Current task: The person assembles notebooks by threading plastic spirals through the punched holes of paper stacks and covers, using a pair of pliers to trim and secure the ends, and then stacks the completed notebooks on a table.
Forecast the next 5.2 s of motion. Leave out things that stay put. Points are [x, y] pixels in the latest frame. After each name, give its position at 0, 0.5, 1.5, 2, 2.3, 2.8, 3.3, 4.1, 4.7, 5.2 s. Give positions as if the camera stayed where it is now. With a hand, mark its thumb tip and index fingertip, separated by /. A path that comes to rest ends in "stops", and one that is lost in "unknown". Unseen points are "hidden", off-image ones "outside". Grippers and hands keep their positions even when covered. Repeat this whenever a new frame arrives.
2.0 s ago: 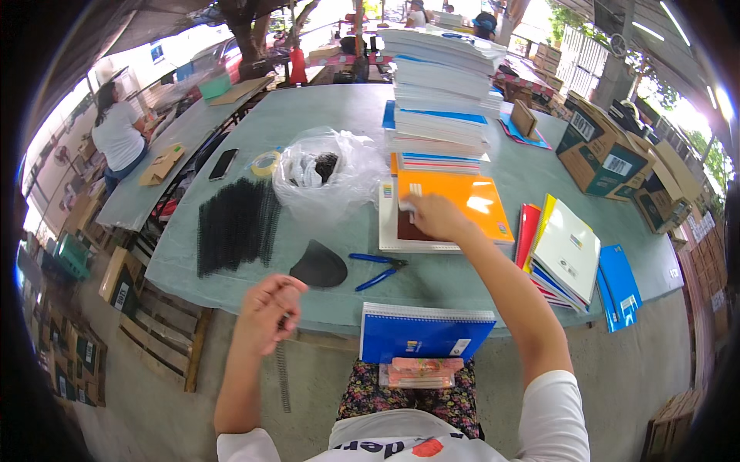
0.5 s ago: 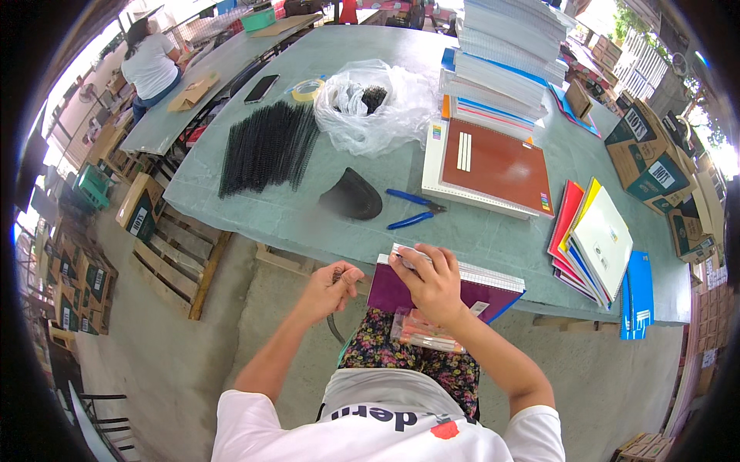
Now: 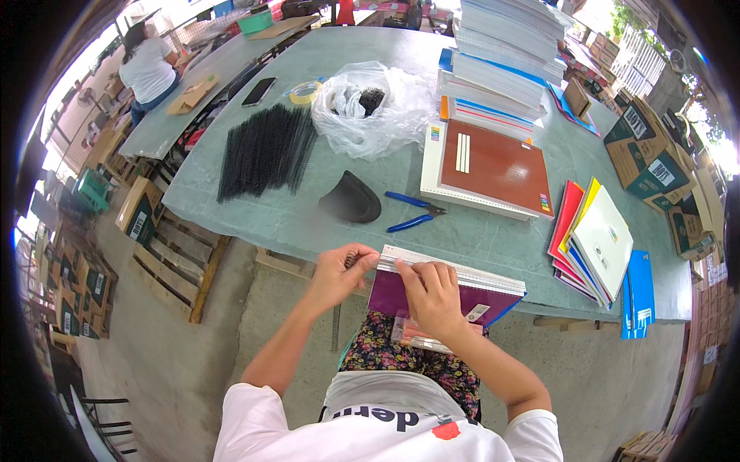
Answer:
purple notebook: [445, 300] [444, 304] [441, 308] [436, 302] [422, 311] [430, 296] [437, 300] [440, 299] [433, 307] [437, 300]
black spiral coil: [338, 306] [354, 269] [322, 300] [366, 269] [353, 282] [330, 305] [308, 327] [312, 308] [361, 295] [379, 275]
left hand: [374, 258]/[372, 260] [380, 268]/[375, 269] [384, 276]/[377, 273] [387, 279]/[379, 275] [387, 267]/[379, 260] [373, 284]/[375, 271] [369, 281]/[372, 265] [369, 274]/[362, 266] [365, 285]/[364, 273] [364, 277]/[362, 276]
right hand: [407, 289]/[395, 268] [407, 308]/[398, 283] [405, 311]/[392, 289] [407, 312]/[395, 288] [396, 309]/[396, 297] [392, 268]/[395, 265] [388, 276]/[387, 267] [383, 277]/[383, 267] [382, 283]/[385, 276] [380, 283]/[385, 270]

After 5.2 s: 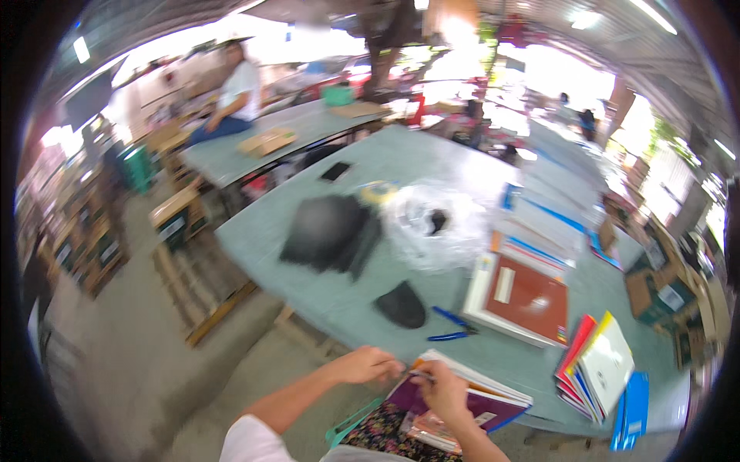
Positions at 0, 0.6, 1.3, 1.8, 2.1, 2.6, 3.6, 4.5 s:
black spiral coil: [410, 373] [397, 365] [379, 353] [379, 352] [371, 359] [386, 365] [426, 381] [463, 387]
black rubber pad: [401, 306] [408, 310] [399, 392] [398, 382] [394, 378] [413, 393] [426, 417] [452, 403]
left hand: [399, 372]/[395, 370] [396, 296]/[378, 294] [388, 391]/[405, 370] [387, 377]/[406, 360] [385, 400]/[411, 394] [401, 392]/[424, 380] [428, 406]/[452, 396] [459, 404]/[476, 394]
right hand: [412, 379]/[419, 370] [406, 374]/[415, 375] [452, 396]/[459, 392] [451, 397]/[457, 394] [453, 405]/[456, 399] [453, 404]/[456, 398] [485, 426]/[488, 415] [493, 414]/[488, 409]

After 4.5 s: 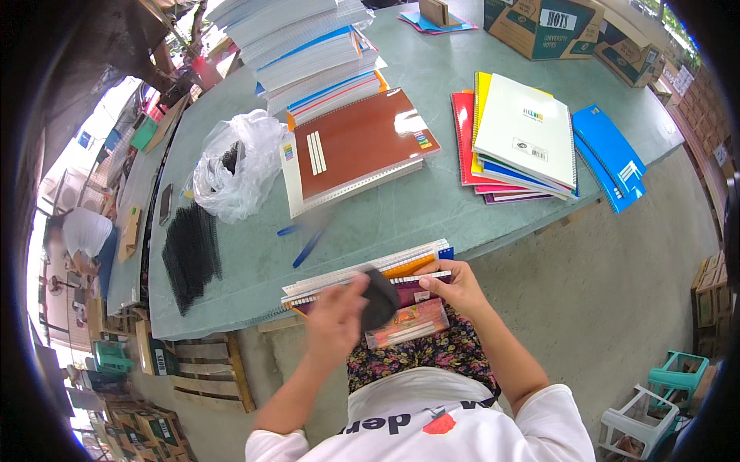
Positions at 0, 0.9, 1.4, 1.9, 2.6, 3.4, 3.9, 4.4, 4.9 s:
purple notebook: [387, 295] [397, 297] [376, 308] [373, 306] [368, 307] [352, 312] [353, 317] [360, 311] [356, 317]
black spiral coil: [345, 292] [355, 300] [366, 295] [366, 298] [355, 299] [330, 303] [329, 306] [338, 300] [344, 311]
black rubber pad: [375, 299] [380, 313] [237, 266] [244, 266] stops
blue-handled pliers: [308, 236] [308, 236] [308, 236] [308, 236] [315, 223] [298, 338] [295, 329] [291, 349] [271, 308]
left hand: [360, 309]/[364, 288] [332, 307]/[341, 287] [285, 258]/[287, 239] [431, 291]/[423, 276] [340, 247]/[326, 232] [303, 349]/[309, 337] [306, 337]/[309, 331] [298, 336]/[322, 338] [295, 310]/[295, 308]
right hand: [417, 284]/[413, 278] [431, 280]/[413, 282] [428, 284]/[419, 279] [432, 295]/[427, 287] [447, 286]/[442, 278] [300, 310]/[291, 301] [310, 312]/[292, 312] [311, 309]/[310, 300] [316, 324]/[309, 312]

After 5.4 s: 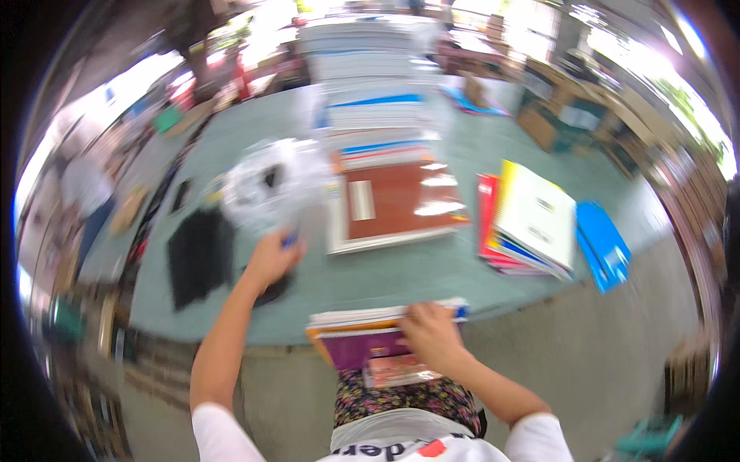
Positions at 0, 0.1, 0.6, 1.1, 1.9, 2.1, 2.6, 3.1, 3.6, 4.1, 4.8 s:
purple notebook: [382, 344] [373, 350] [424, 312] [615, 221] [594, 239] stops
orange notebook: [379, 326] [379, 326] [379, 326] [379, 326] [383, 336] [384, 338] [380, 338] [377, 352] [383, 347] stops
black spiral coil: [384, 331] [375, 339] [422, 285] [631, 208] [607, 228] stops
black spiral coil: hidden hidden hidden hidden [185, 253] [164, 281] [286, 365] [254, 405] [302, 368] [269, 417] [277, 407]
blue-handled pliers: [288, 239] [313, 278] [323, 290] stops
left hand: [297, 248]/[289, 245] [314, 285]/[303, 273] [261, 255]/[260, 254] [219, 289]/[210, 291] [176, 264]/[174, 269] [139, 288]/[141, 287] [306, 365]/[297, 330] [300, 365]/[291, 335] [320, 370]/[295, 330] [327, 380]/[322, 347] [331, 380]/[313, 342]
right hand: [402, 339]/[403, 328] [390, 340]/[390, 330] [455, 295]/[461, 282] [600, 243]/[604, 240] [337, 340]/[331, 324] [334, 344]/[325, 323] [342, 332]/[335, 300] [355, 358]/[337, 347] [339, 357]/[333, 341] [344, 357]/[341, 347] [334, 345]/[326, 334]

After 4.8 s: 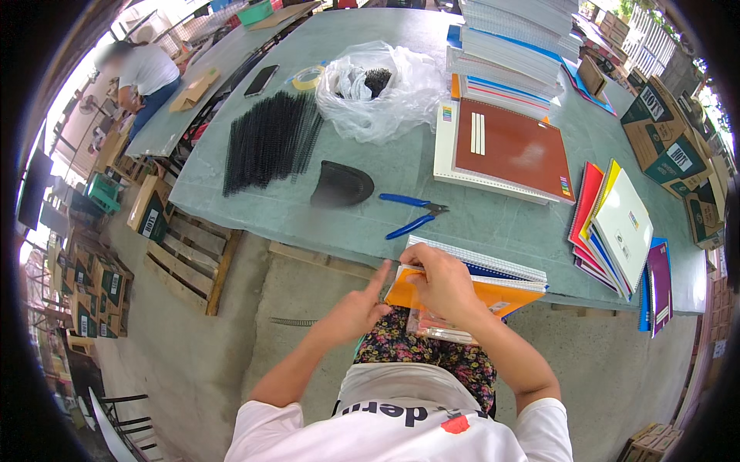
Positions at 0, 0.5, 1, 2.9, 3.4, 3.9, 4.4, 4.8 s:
orange notebook: [462, 295] [442, 303] [418, 288] [466, 292] stops
black spiral coil: [314, 322] [374, 286] [369, 314] [326, 295] [396, 269] [389, 278] [373, 280] [325, 286]
left hand: [384, 311]/[382, 264] [398, 292]/[396, 281] [399, 285]/[392, 274] [385, 266]/[384, 260] [399, 276]/[394, 263] [392, 279]/[386, 284] [393, 272]/[385, 263] [383, 285]/[380, 279]
right hand: [409, 275]/[406, 261] [498, 321]/[500, 305] [482, 307]/[490, 298] [410, 268]/[414, 263] [412, 273]/[411, 261] [408, 284]/[404, 273] [408, 282]/[409, 271] [403, 273]/[409, 268]

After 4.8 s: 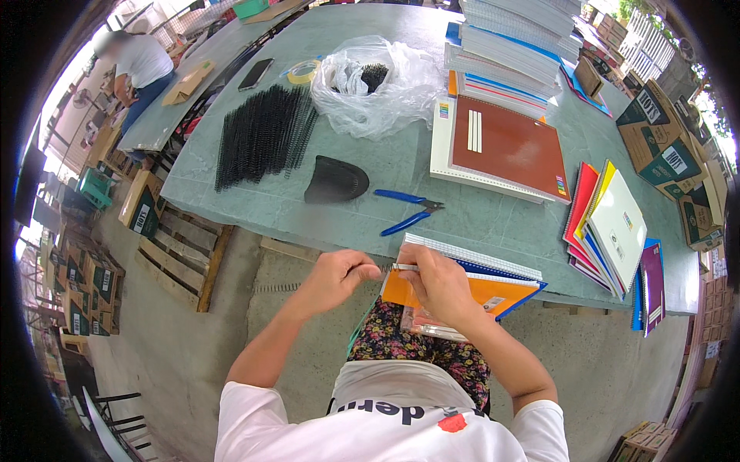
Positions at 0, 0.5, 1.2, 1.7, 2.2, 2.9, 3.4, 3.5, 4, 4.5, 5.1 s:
orange notebook: [458, 293] [458, 292] [459, 289] [456, 290] [454, 291] [457, 292] [461, 291] [458, 287] [460, 284] [463, 279] [453, 275]
black spiral coil: [318, 283] [333, 262] [352, 238] [357, 248] [373, 247] [411, 248] [408, 245] [416, 245] stops
black rubber pad: [335, 180] [348, 180] [393, 272] [397, 266] [409, 266] [435, 257] [446, 263] [451, 284] [461, 288] [451, 315] [435, 323]
left hand: [377, 282]/[374, 276] [339, 183]/[346, 158] [368, 265]/[373, 247] [380, 269]/[391, 255] [389, 264]/[399, 251] [421, 260]/[437, 240] [423, 256]/[432, 237] [437, 277]/[449, 265] [446, 293]/[458, 279] [439, 303]/[453, 282] [428, 315]/[443, 296]
right hand: [399, 270]/[405, 265] [393, 272]/[400, 268] [452, 285]/[454, 277] [449, 284]/[451, 277] [447, 284]/[449, 278] [504, 305]/[504, 292] [501, 303]/[501, 290] [499, 303]/[501, 292] [499, 307]/[499, 294] outside [485, 286]/[500, 258]

